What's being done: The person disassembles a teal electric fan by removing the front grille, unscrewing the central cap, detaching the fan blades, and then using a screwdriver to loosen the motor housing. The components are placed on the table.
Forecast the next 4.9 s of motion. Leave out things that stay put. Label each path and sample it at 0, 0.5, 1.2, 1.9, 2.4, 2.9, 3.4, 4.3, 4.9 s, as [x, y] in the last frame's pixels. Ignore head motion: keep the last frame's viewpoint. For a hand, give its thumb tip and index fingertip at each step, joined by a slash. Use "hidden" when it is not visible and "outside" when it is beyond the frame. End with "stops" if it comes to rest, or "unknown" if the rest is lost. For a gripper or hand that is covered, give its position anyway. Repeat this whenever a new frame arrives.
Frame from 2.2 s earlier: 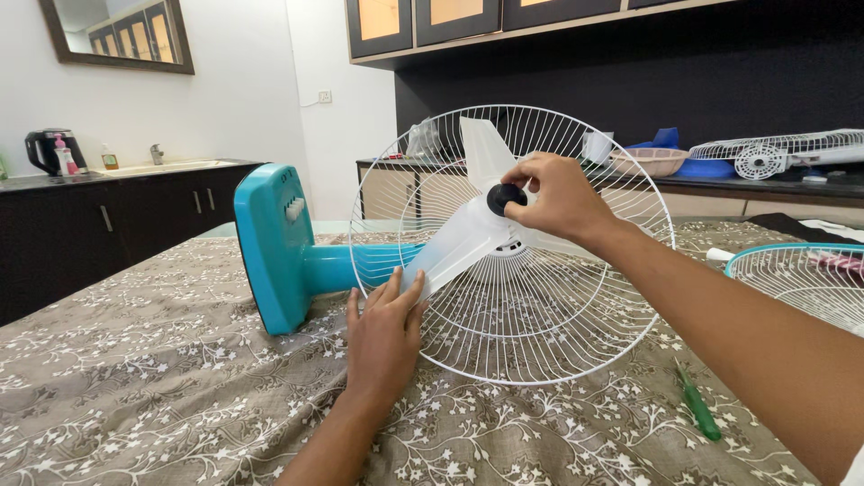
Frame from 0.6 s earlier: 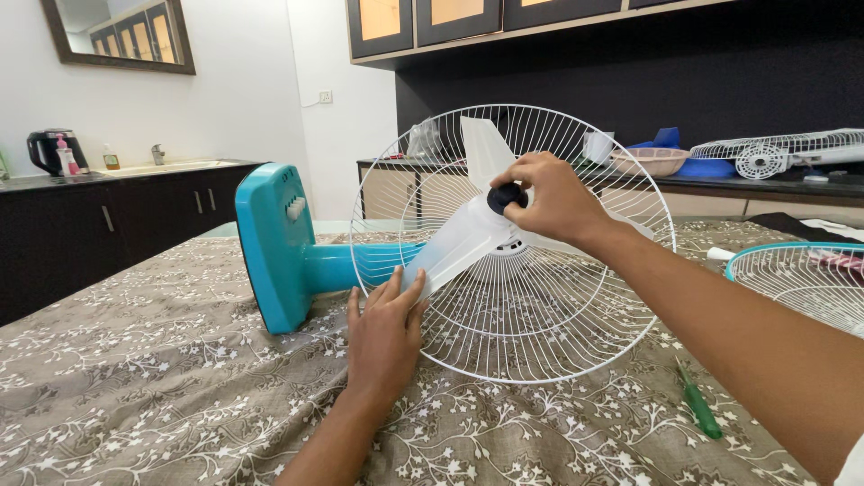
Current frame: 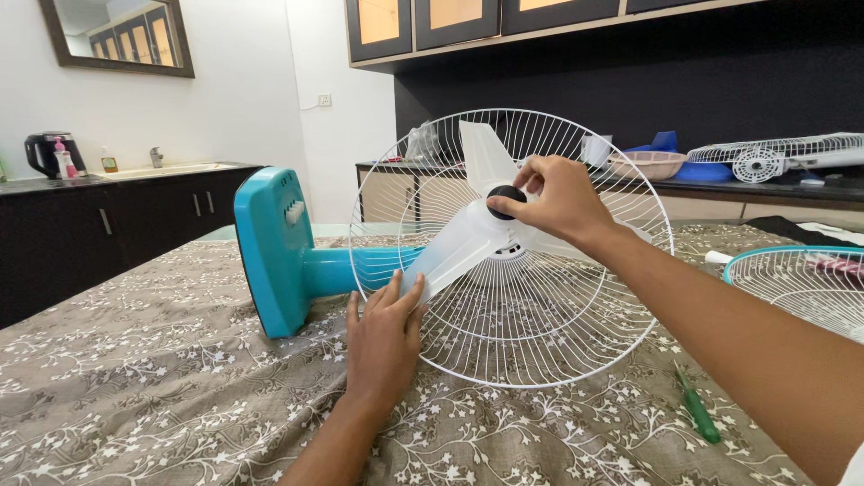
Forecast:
left hand: [418, 305]/[421, 277] [420, 304]/[421, 275] [421, 303]/[423, 273] [421, 302]/[423, 274] [425, 302]/[424, 271] [472, 258]/[467, 206] [490, 249]/[485, 193] [497, 268]/[485, 193] [497, 269]/[485, 193]
right hand: [496, 209]/[520, 190] [510, 211]/[509, 189] [519, 212]/[495, 190] [510, 210]/[500, 181] [498, 206]/[517, 191] [515, 214]/[501, 191] [508, 214]/[521, 193] [508, 221]/[521, 192] [504, 225]/[513, 190]

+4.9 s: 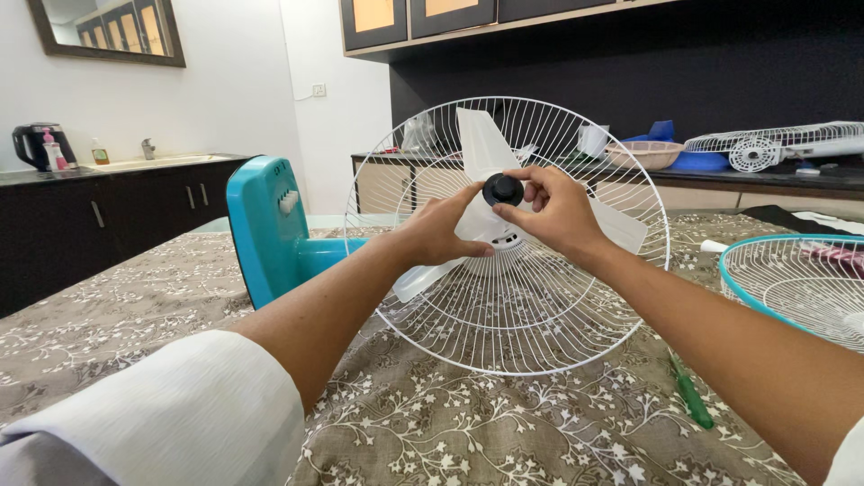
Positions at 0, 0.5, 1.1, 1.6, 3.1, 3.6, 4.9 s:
black fan blade cap: [502, 190] [503, 190] [506, 196] [624, 246] [712, 353] stops
left hand: [490, 258]/[477, 183] [491, 258]/[480, 182] [492, 259]/[476, 182] [493, 258]/[476, 183] [453, 296]/[419, 251] [443, 286]/[404, 246] [425, 284]/[397, 265]
right hand: [496, 215]/[505, 179] [499, 214]/[522, 196] [503, 215]/[505, 184] [621, 248]/[644, 259] [559, 262]/[575, 172] [551, 250]/[571, 185] [495, 185]/[492, 208]

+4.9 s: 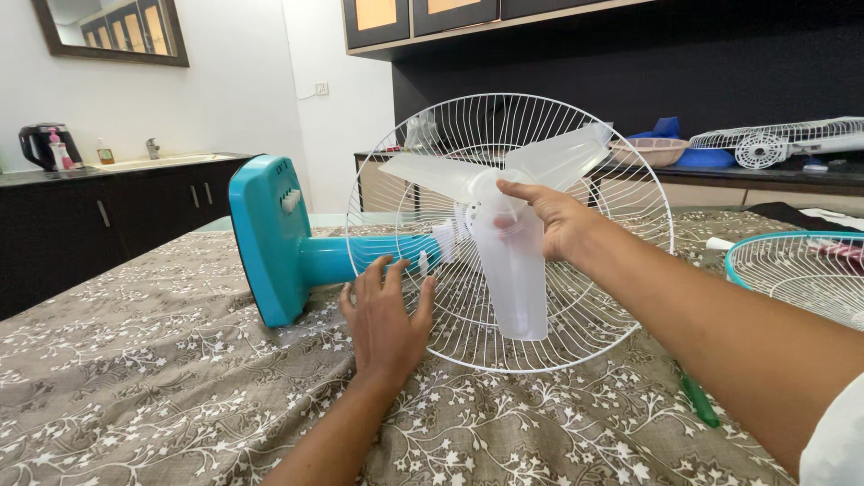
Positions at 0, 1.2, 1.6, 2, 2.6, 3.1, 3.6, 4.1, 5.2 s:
translucent white fan blades: [505, 197] [543, 152] [654, 108] [785, 164] [813, 252] [807, 290] [847, 281] stops
left hand: [428, 281]/[400, 262] [423, 280]/[400, 267] [423, 280]/[401, 268] [422, 281]/[401, 271] [423, 280]/[402, 270] [422, 279]/[403, 271] [420, 281]/[386, 254] [414, 292]/[380, 251] [376, 281]/[387, 282]
right hand: [499, 182]/[496, 205] [550, 153]/[547, 148] [661, 160]/[675, 107] [801, 201]/[795, 175] [809, 260]/[802, 240] [802, 272]/[792, 253] [768, 273]/[755, 255] [586, 302]/[570, 272] [549, 263]/[573, 216]

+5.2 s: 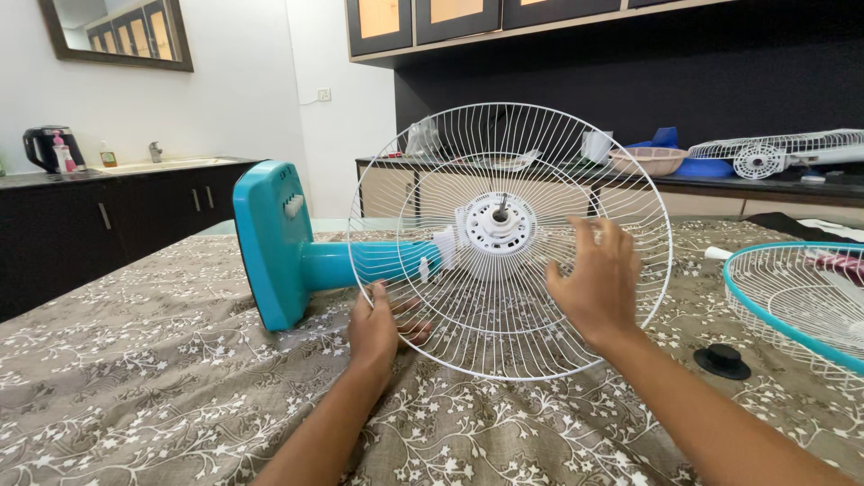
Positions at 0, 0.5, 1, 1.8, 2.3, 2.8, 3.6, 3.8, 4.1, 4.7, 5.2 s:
left hand: [377, 287]/[388, 289] [379, 286]/[387, 275] [369, 287]/[377, 280] [378, 284]/[371, 262] [384, 288]/[380, 264] stops
right hand: [549, 270]/[573, 224] [630, 277]/[675, 238] [673, 280]/[699, 243] [476, 244]/[502, 226] [478, 237]/[499, 213] [480, 240]/[498, 226] [478, 242]/[503, 218] [475, 236]/[500, 217] [479, 237]/[496, 211] [490, 247]/[480, 220] [497, 247]/[492, 213]

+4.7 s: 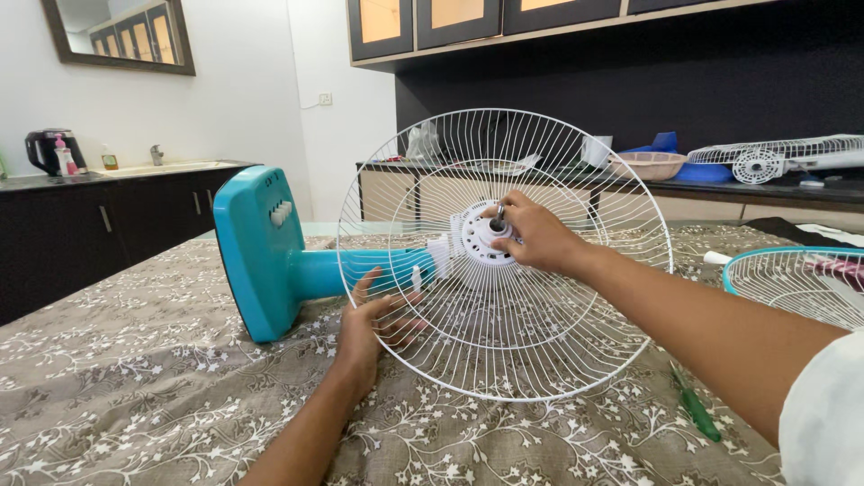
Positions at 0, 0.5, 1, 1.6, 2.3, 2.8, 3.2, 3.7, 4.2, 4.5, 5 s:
right hand: [491, 249]/[482, 221] [499, 249]/[494, 215] [472, 234]/[503, 228] [484, 244]/[497, 222] [488, 249]/[506, 214] [488, 248]/[513, 223] stops

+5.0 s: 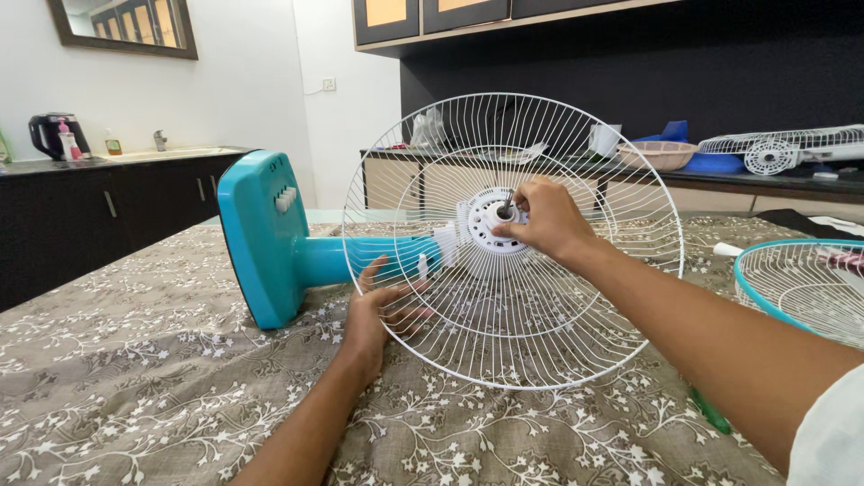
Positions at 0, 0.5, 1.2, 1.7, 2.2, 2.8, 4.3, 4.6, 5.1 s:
right hand: [493, 237]/[516, 212] [489, 232]/[517, 218] [483, 222]/[511, 212] [484, 228]/[511, 213] [484, 233]/[508, 215] [484, 235]/[512, 215] [487, 233]/[496, 208] [478, 228]/[511, 217] [487, 234]/[507, 217]

